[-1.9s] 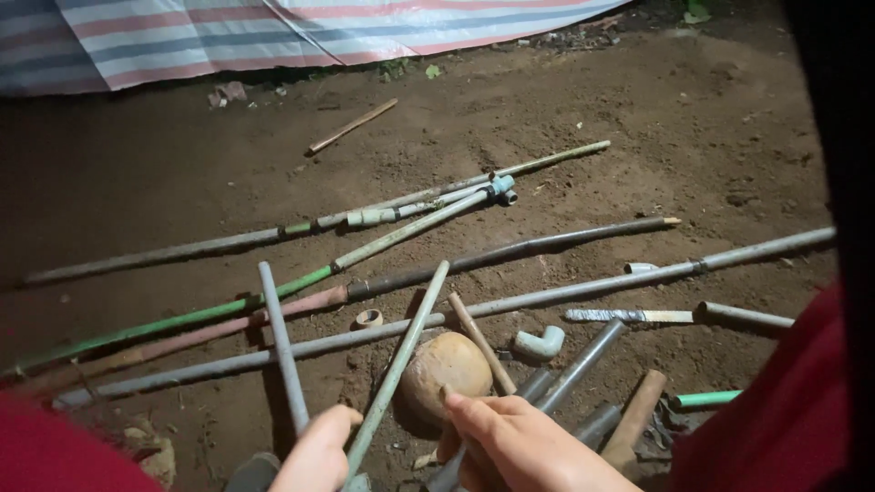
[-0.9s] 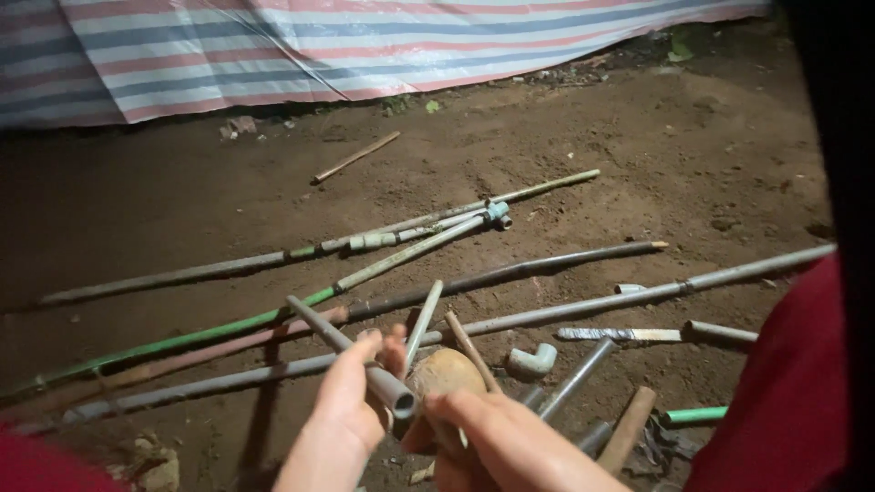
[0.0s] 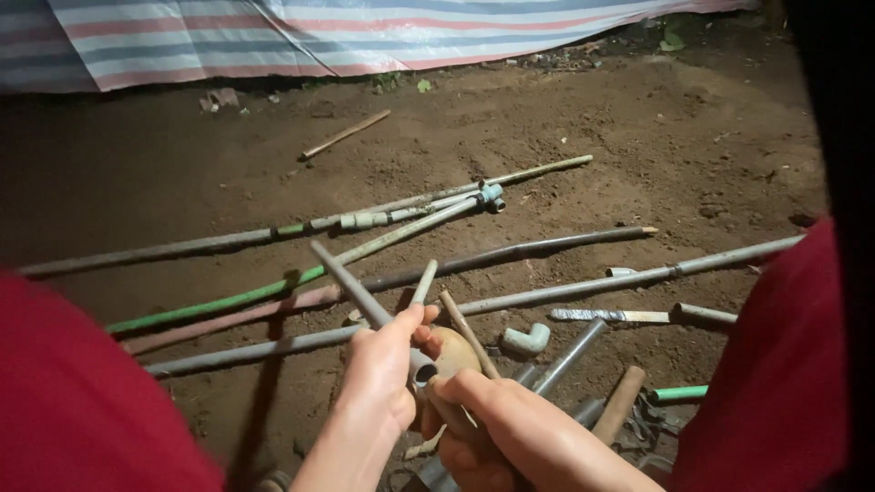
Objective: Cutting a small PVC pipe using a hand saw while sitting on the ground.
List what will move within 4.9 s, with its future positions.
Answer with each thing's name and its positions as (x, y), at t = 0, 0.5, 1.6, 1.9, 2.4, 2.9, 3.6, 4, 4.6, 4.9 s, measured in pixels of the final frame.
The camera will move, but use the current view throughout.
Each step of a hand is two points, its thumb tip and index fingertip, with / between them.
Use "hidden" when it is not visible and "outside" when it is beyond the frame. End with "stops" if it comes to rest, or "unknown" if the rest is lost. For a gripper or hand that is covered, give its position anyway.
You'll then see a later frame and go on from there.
short gray PVC pipe: (369, 305) (350, 300) (368, 295) (374, 297) (355, 276) (370, 258) (363, 293) (347, 286) stops
dirty pale green PVC pipe: (476, 440) (488, 443) (508, 447) (513, 448) (510, 447) (508, 447) (509, 453) (513, 449) stops
left hand: (413, 309)/(432, 314) (410, 313)/(429, 321) (416, 305)/(436, 315) (416, 302)/(439, 313) (409, 297)/(430, 309) (420, 294)/(436, 311) (411, 301)/(436, 329) (401, 298)/(420, 319) stops
right hand: (448, 387)/(431, 435) (446, 382)/(432, 423) (456, 363)/(434, 410) (456, 364)/(436, 408) (452, 367)/(441, 407) (449, 367)/(434, 404) (445, 364)/(446, 389) (446, 364)/(455, 390) (445, 361)/(455, 402) (447, 360)/(456, 413)

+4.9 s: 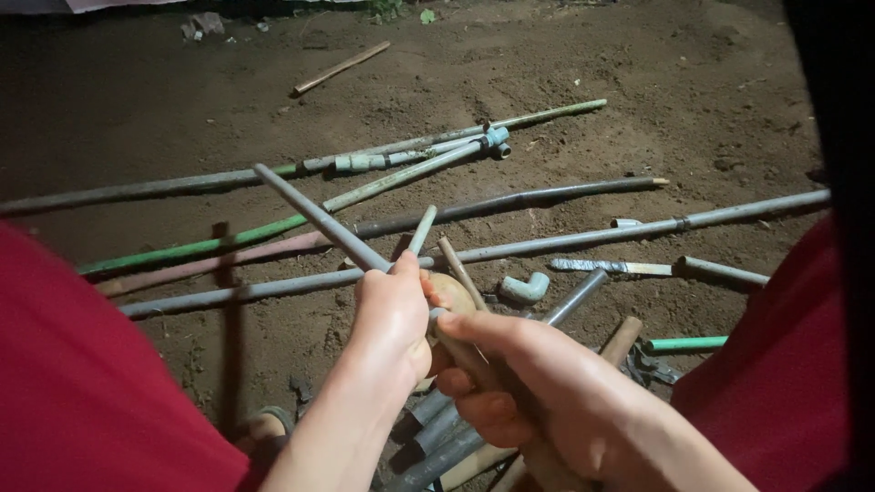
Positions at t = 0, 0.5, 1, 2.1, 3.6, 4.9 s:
short gray PVC pipe: (343, 239) (336, 244) (342, 238) (356, 277) stops
dirty pale green PVC pipe: (517, 414) (521, 413) (529, 411) (546, 403) (538, 432) (534, 418)
left hand: (401, 255)/(427, 277) (394, 258)/(426, 278) (406, 256)/(430, 269) (459, 263)/(510, 302) (459, 303)/(496, 324) (453, 317)/(500, 309)
right hand: (449, 323)/(457, 377) (459, 321)/(471, 374) (468, 324)/(468, 355) (500, 301)/(492, 349) (478, 333)/(469, 366) (475, 306)/(482, 348)

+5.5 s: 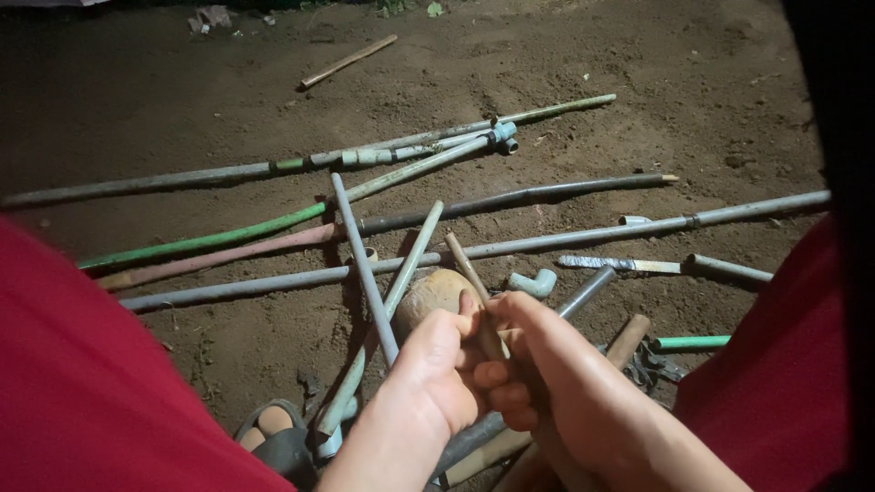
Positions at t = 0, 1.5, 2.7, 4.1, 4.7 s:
left hand: (467, 307)/(495, 326) (441, 328)/(485, 347) (468, 297)/(512, 308) (443, 289)/(471, 334) (445, 310)/(488, 330)
right hand: (498, 299)/(482, 352) (484, 321)/(466, 340) (487, 319)/(479, 338) (475, 293)/(485, 337) (465, 291)/(479, 343)

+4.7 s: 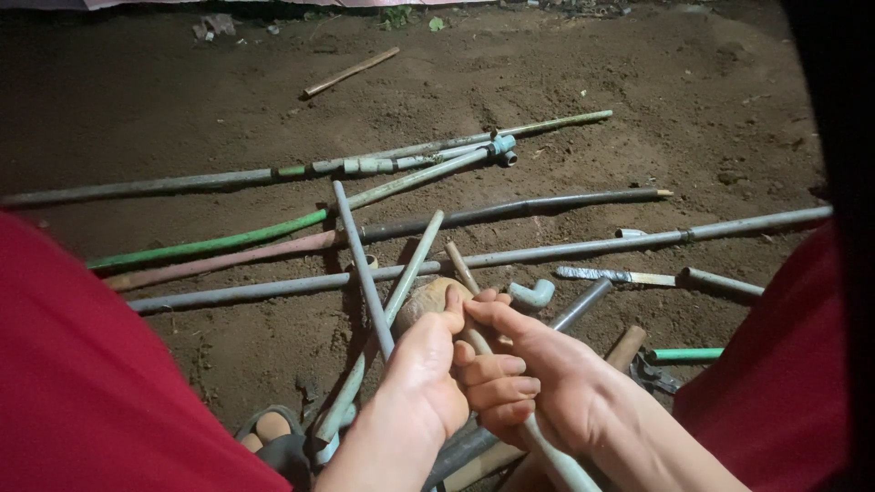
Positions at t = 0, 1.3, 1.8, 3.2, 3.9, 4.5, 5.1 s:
dirty pale green PVC pipe: (526, 421) (536, 411) (570, 392) (546, 413) (546, 404) (558, 401) (555, 400)
left hand: (446, 316)/(488, 338) (434, 280)/(478, 313) (456, 250)/(499, 279) (472, 284)/(504, 307) (440, 272)/(498, 268) (442, 269)/(485, 299) (455, 262)/(488, 293)
right hand: (467, 298)/(479, 349) (480, 296)/(472, 335) (518, 260)/(522, 284) (503, 306)/(501, 383) (489, 295)/(478, 344) (502, 276)/(490, 332) (499, 283)/(503, 349)

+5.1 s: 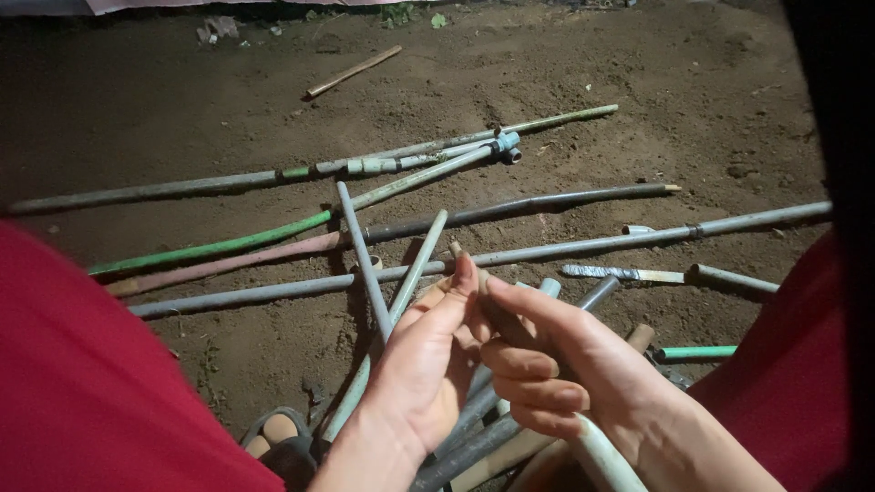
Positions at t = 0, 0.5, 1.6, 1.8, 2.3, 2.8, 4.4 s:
dirty pale green PVC pipe: (559, 399) (533, 433) (538, 409) (537, 401) (540, 403) (536, 402) (525, 408)
left hand: (456, 260)/(490, 291) (462, 317)/(479, 310) (463, 293)/(497, 285) (452, 282)/(509, 269) (459, 297)/(493, 277) (453, 279)/(511, 285) (467, 332)/(496, 302)
right hand: (501, 282)/(506, 347) (465, 326)/(469, 388) (480, 306)/(498, 364) (490, 296)/(489, 364) (479, 293)/(464, 352) (477, 302)/(500, 370) (479, 368)/(467, 386)

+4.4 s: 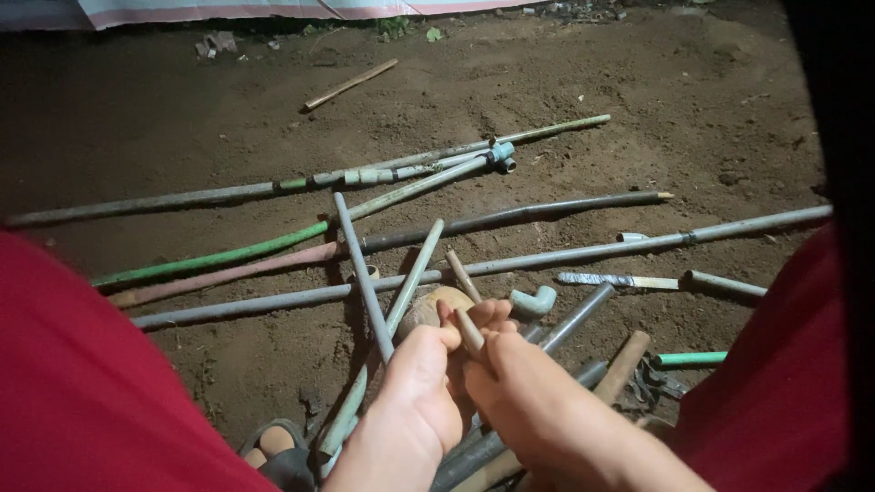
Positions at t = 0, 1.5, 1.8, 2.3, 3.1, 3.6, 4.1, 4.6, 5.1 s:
dirty pale green PVC pipe: (522, 417) (527, 422) (534, 420) (540, 423) (550, 422) (546, 422) (549, 418) (539, 426) (533, 431)
left hand: (464, 341)/(493, 311) (454, 321)/(486, 311) (466, 328)/(494, 307) (466, 305)/(503, 300) (478, 320)/(512, 308) (481, 321)/(516, 305) (479, 321)/(519, 307) (462, 315)/(505, 317) (395, 368)/(400, 376)
right hand: (476, 376)/(465, 394) (483, 369)/(495, 368) (489, 377)/(481, 367) (475, 343)/(469, 354) (486, 322)/(500, 380) (483, 321)/(482, 373) (486, 327)/(483, 366) (473, 339)/(471, 373) (469, 340)/(462, 369)

